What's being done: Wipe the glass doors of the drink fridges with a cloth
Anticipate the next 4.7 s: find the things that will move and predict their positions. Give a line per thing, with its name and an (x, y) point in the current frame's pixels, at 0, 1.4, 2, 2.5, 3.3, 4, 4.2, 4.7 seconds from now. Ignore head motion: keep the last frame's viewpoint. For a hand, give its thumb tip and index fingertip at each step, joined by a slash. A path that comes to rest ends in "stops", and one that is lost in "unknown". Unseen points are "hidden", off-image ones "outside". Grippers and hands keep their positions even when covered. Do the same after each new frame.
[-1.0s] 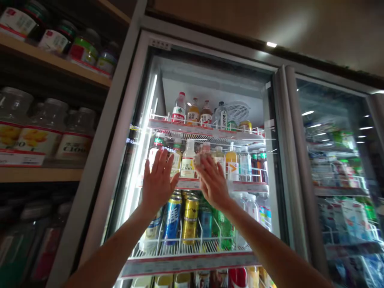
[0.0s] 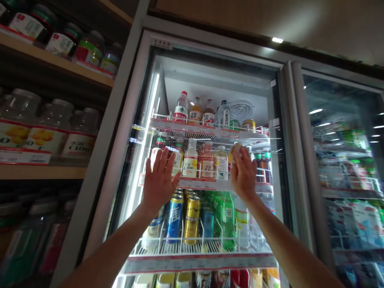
small beige cloth: (237, 150) (260, 175) (235, 169) (240, 162) (232, 160) (208, 173) (222, 154) (225, 165)
left hand: (179, 172)/(175, 153) (183, 178)/(176, 158) (182, 179)/(176, 159) (182, 180)/(176, 160) (181, 182)/(176, 163) (180, 186)/(176, 166) (179, 186)/(176, 166) (179, 189)/(176, 169)
right hand: (231, 166)/(229, 151) (255, 190)/(256, 174) (236, 185)/(233, 170) (233, 178)/(233, 162) (226, 175)/(225, 159) (213, 188)/(205, 174) (222, 171)/(218, 156) (226, 185)/(219, 170)

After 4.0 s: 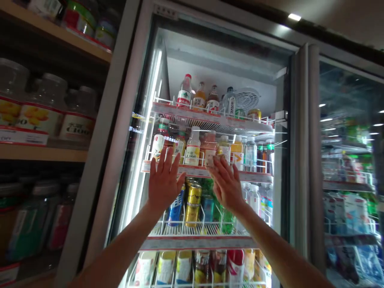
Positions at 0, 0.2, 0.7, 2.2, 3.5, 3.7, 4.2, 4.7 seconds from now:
small beige cloth: (213, 162) (228, 142) (230, 154) (185, 171) (261, 176) (279, 187) (260, 208) (220, 229)
left hand: (184, 173)/(180, 153) (183, 173)/(180, 153) (183, 176)/(180, 156) (154, 183)/(146, 163) (196, 204)/(194, 185) (196, 203)/(196, 184) (197, 208)/(195, 189) (194, 220)/(194, 201)
right hand: (217, 176)/(210, 162) (226, 160)/(224, 144) (230, 173)/(224, 159) (193, 186)/(180, 177) (259, 190)/(256, 177) (274, 203)/(276, 189) (259, 223)/(258, 209) (227, 241)/(215, 230)

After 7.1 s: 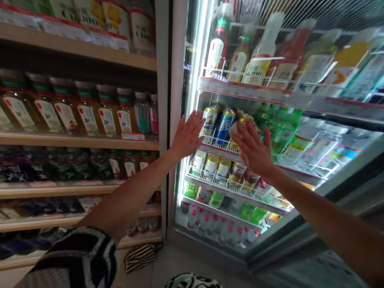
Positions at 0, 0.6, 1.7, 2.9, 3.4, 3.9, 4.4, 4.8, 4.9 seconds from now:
small beige cloth: (241, 128) (270, 136) (349, 170) (279, 141) (321, 129) (332, 121) (286, 123) (300, 118) (284, 119)
left hand: (202, 137)/(205, 119) (233, 146)/(240, 130) (246, 144)/(256, 127) (245, 145)/(253, 128) (238, 138)/(243, 119) (235, 135)/(237, 115) (234, 135)/(237, 116) (221, 110)/(219, 85) (221, 110)/(219, 85)
right hand: (240, 147)/(232, 133) (265, 155)/(259, 141) (331, 174)/(357, 162) (276, 155)/(277, 140) (296, 144)/(306, 127) (300, 138)/(314, 119) (277, 140)/(280, 122) (293, 133)/(305, 114) (282, 135)/(285, 117)

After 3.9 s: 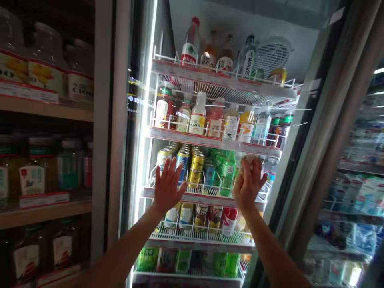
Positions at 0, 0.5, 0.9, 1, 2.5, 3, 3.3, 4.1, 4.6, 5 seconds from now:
small beige cloth: (248, 163) (223, 166) (230, 162) (221, 163) (200, 143) (196, 138) (177, 129) (195, 118) (193, 115) (178, 99)
left hand: (185, 181)/(182, 164) (184, 181)/(182, 165) (168, 159)/(160, 141) (168, 159)/(161, 141) (193, 151)/(194, 136) (198, 149)/(195, 132) (182, 143)/(178, 126) (203, 136)/(202, 119) (195, 131)/(197, 114) (185, 116)/(183, 97)
right hand: (235, 177)/(238, 163) (221, 181)/(218, 166) (230, 174)/(231, 159) (223, 176)/(220, 162) (237, 149)/(244, 132) (238, 150)/(242, 134) (256, 146)/(266, 131) (256, 149)/(265, 134) (252, 144)/(264, 126) (255, 127)/(262, 112)

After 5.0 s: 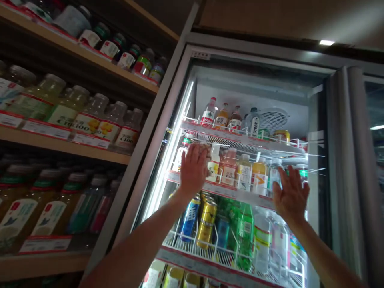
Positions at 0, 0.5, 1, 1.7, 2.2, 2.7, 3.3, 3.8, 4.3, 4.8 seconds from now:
small beige cloth: (202, 152) (209, 146) (208, 148) (189, 146) (228, 162) (251, 189) (195, 162) (191, 181) (205, 203) (197, 194)
left hand: (206, 166)/(206, 151) (215, 159)/(215, 144) (210, 162)/(211, 146) (196, 160)/(195, 145) (227, 180)/(232, 164) (240, 195)/(253, 184) (200, 180)/(204, 165) (190, 194)/(195, 177) (199, 216)/(207, 200) (197, 211)/(202, 194)

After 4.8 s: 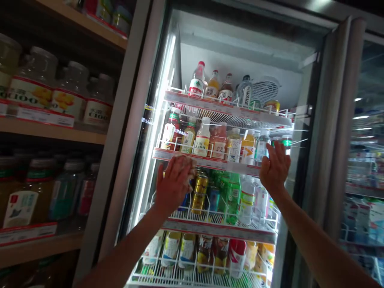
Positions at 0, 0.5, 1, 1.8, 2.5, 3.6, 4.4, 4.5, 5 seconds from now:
small beige cloth: (187, 168) (189, 170) (212, 184) (204, 172) (176, 177) (193, 193) (227, 198) (224, 186) (225, 145)
left hand: (189, 183)/(193, 167) (189, 185)/(194, 168) (204, 192)/(212, 180) (199, 183)/(206, 170) (171, 188)/(176, 171) (187, 204)/(195, 189) (219, 205)/(233, 195) (219, 198)/(231, 186) (224, 166)/(231, 151)
right hand: (265, 157)/(266, 144) (264, 157)/(266, 144) (265, 158)/(266, 145) (264, 166)/(266, 153) (265, 167)/(266, 154) (264, 169)/(265, 156) stops

